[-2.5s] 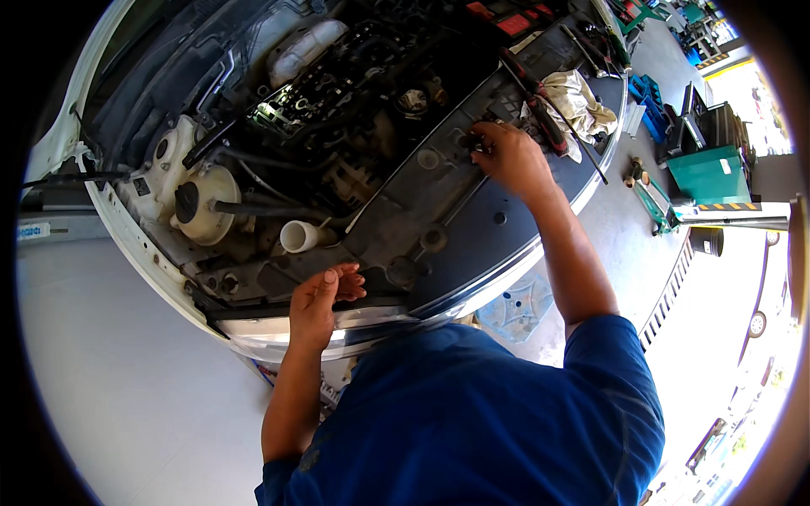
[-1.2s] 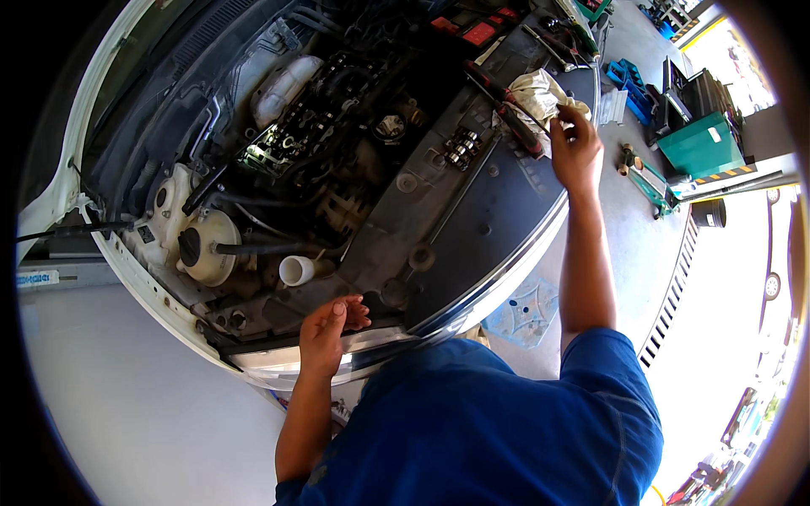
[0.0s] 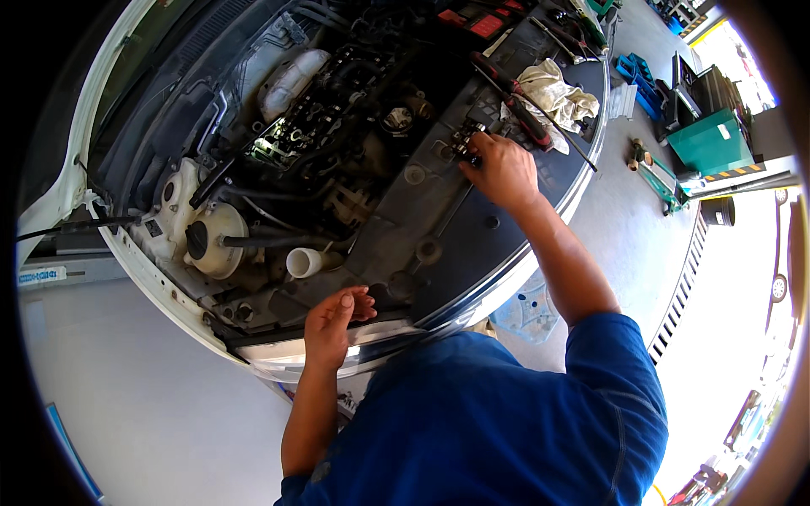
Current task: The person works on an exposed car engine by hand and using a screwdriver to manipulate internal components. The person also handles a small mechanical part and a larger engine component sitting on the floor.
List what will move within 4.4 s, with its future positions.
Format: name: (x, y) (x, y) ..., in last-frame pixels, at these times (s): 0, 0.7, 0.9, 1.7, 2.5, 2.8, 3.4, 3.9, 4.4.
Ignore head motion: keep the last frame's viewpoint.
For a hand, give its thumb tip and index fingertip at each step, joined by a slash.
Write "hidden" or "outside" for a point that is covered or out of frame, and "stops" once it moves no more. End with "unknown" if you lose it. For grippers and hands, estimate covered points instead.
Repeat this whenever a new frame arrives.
crumpled off-white rag: (554, 97) (554, 97) (554, 97) (554, 97) (539, 93) (541, 95) (527, 112) (532, 87) (535, 99)
left hand: (347, 295)/(364, 290) (339, 303)/(356, 296) (336, 306)/(354, 298) (334, 303)/(349, 295) (335, 303)/(353, 296) (334, 310)/(352, 303) (310, 325)/(326, 314) (293, 284)/(309, 276) (300, 278)/(315, 271)
right hand: (468, 164)/(478, 150) (477, 162)/(470, 149) (476, 159)/(457, 153) (458, 160)/(454, 147) (553, 86)/(556, 82) (563, 87)/(564, 72) (533, 97)/(540, 85) (558, 79)/(560, 67) (543, 99)/(545, 98)

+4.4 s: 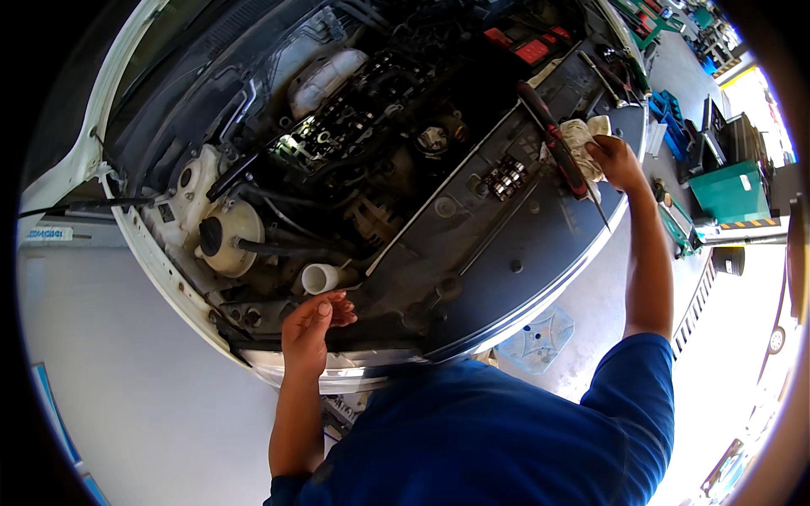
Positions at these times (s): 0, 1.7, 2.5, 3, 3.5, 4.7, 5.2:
slim black work light with red button: (238, 171) (260, 150) (271, 163) (276, 154) (273, 160) (237, 163) (236, 166)
crumpled off-white rag: (583, 147) (607, 148) (609, 160) (606, 151) (605, 147) hidden hidden
left hand: (326, 302)/(341, 294) (245, 167)/(245, 150) (238, 175)/(251, 152) (242, 171)/(252, 149) (239, 176)/(248, 152) (217, 197)/(215, 176) (217, 198)/(214, 179)
right hand: (591, 147)/(592, 145) (607, 147)/(617, 138) (603, 142)/(611, 137) (609, 146)/(615, 142) (607, 142)/(617, 138) (315, 151)/(316, 149) (314, 153)/(316, 151)

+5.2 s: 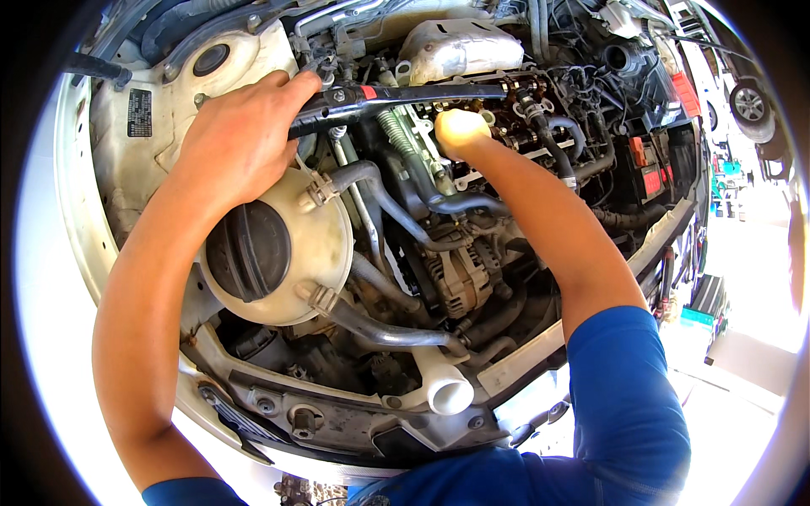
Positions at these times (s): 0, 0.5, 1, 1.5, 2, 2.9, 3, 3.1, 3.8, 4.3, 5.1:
slim black work light with red button: (377, 96) (379, 96) (381, 94) (439, 75) (428, 48) (395, 30) (400, 55) (387, 54) (343, 59) (345, 62) (347, 67)
long pliers with red and black handles: hidden hidden hidden hidden (718, 245) (755, 202) (734, 123) (661, 68) (446, 89) (437, 90) (451, 96)
left hand: (283, 138)/(307, 90) (284, 137)/(312, 90) (286, 135)/(317, 83) (341, 103)/(383, 43) (348, 92)/(381, 29) (318, 98)/(329, 32) (306, 109)/(324, 43) (294, 111)/(310, 46) (256, 111)/(274, 58) unknown
right hand: (456, 145)/(453, 140) (460, 148)/(456, 141) (472, 142)/(472, 136) (714, 287)/(703, 278) (713, 257)/(716, 255) (757, 217)/(753, 207) (725, 125)/(717, 112) (661, 64)/(658, 65) (422, 98)/(465, 71) (414, 104)/(458, 76) (426, 102)/(466, 83)

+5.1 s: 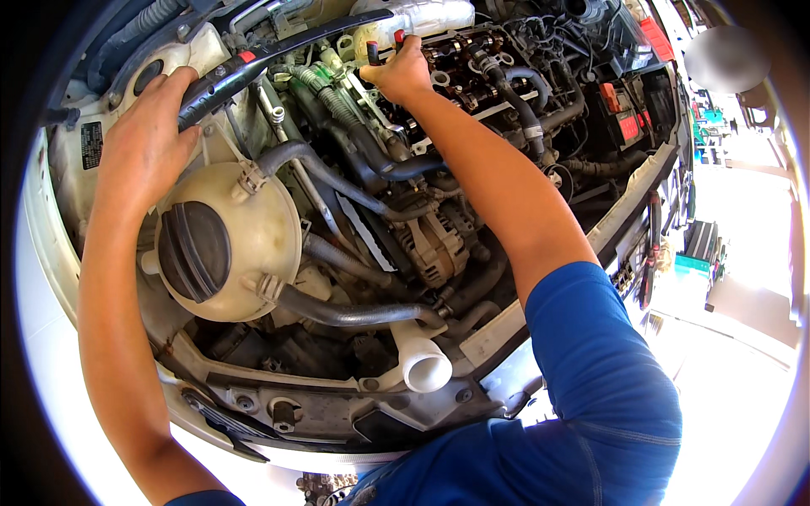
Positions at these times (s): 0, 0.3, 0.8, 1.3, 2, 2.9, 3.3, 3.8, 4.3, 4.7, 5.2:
slim black work light with red button: (258, 58) (260, 59) (259, 55) (292, 79) (302, 81) (338, 81) (384, 100) (384, 100) hidden hidden hidden
long pliers with red and black handles: (389, 63) (393, 62) (390, 55) (499, 24) (731, 243) (720, 243) (746, 304) (699, 494) outside outside outside
small metal rocker arm: hidden hidden hidden (486, 102) (695, 276) (687, 272) (711, 338) outside outside outside outside
left hand: (180, 127)/(185, 78) (182, 134)/(186, 82) (180, 130)/(184, 77) (192, 146)/(202, 90) (213, 130)/(213, 90) (289, 89)/(279, 70) (619, 258)/(633, 203) (631, 505)/(657, 497) outside/(541, 503) outside outside
right hand: (361, 74)/(403, 48) (364, 70)/(402, 49) (370, 60)/(404, 42) (468, 5)/outside (731, 235)/(742, 202) (715, 243)/(728, 211) (743, 310)/(757, 280) (693, 502)/(716, 479) outside outside outside

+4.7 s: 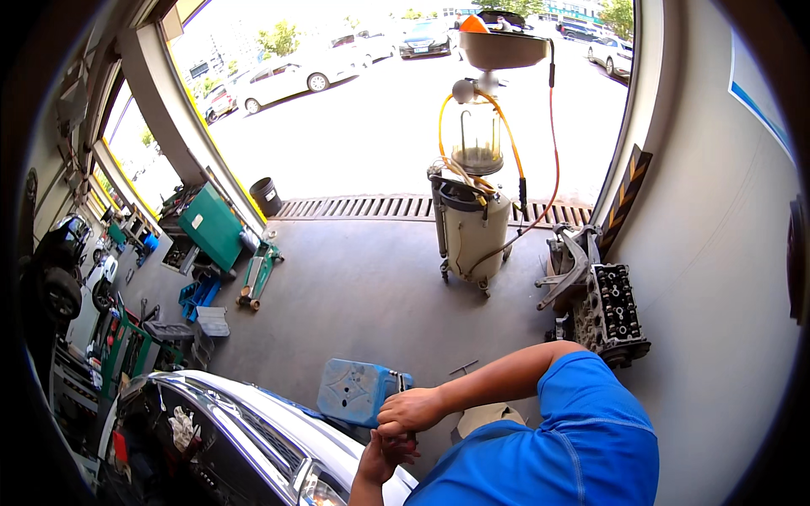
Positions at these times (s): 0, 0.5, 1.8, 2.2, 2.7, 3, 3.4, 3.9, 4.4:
long pliers with red and black handles: (401, 407) (469, 270) (542, 249) (602, 267) (623, 249) stops
small metal rocker arm: (394, 374) (466, 235) (548, 227) (604, 250) (617, 241) stops
left hand: (372, 430)/(404, 432) (452, 288)/(463, 292) (463, 219)/(463, 224) (490, 220)/(487, 226) (532, 222)/(527, 228) (540, 228)/(534, 234) (547, 227)/(541, 234) stops
right hand: (395, 432)/(389, 428) (462, 287)/(452, 282) (528, 251)/(538, 256) (593, 270)/(603, 277) (624, 255)/(629, 251) (628, 246)/(630, 250) (628, 246)/(627, 244) stops

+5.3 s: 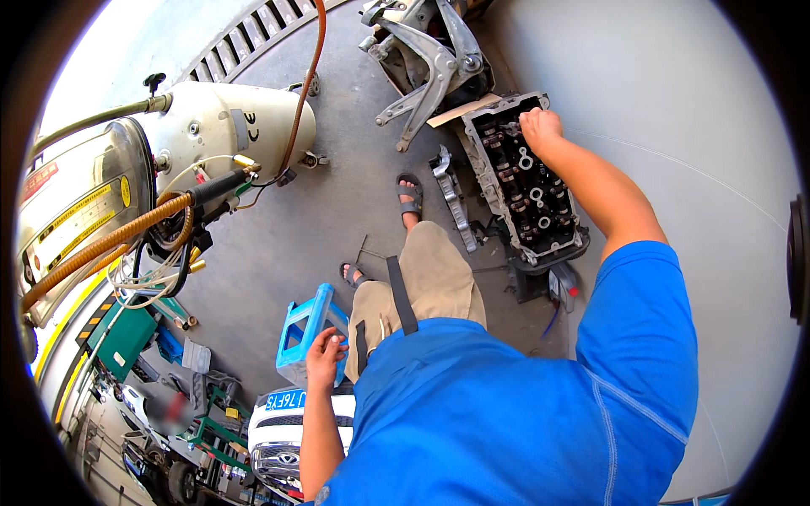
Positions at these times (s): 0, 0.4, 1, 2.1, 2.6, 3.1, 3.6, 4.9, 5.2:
long pliers with red and black handles: (521, 126) (521, 131) (518, 140) (520, 154) (520, 153) (519, 154) (514, 151) (515, 154) (513, 146)
right hand: (533, 128)/(532, 123) (531, 132)/(530, 125) (529, 137)/(529, 133) (532, 166)/(534, 147) (531, 165)/(533, 147) (531, 166)/(534, 148) (529, 165)/(530, 149) (528, 171)/(530, 148) (523, 166)/(524, 145)

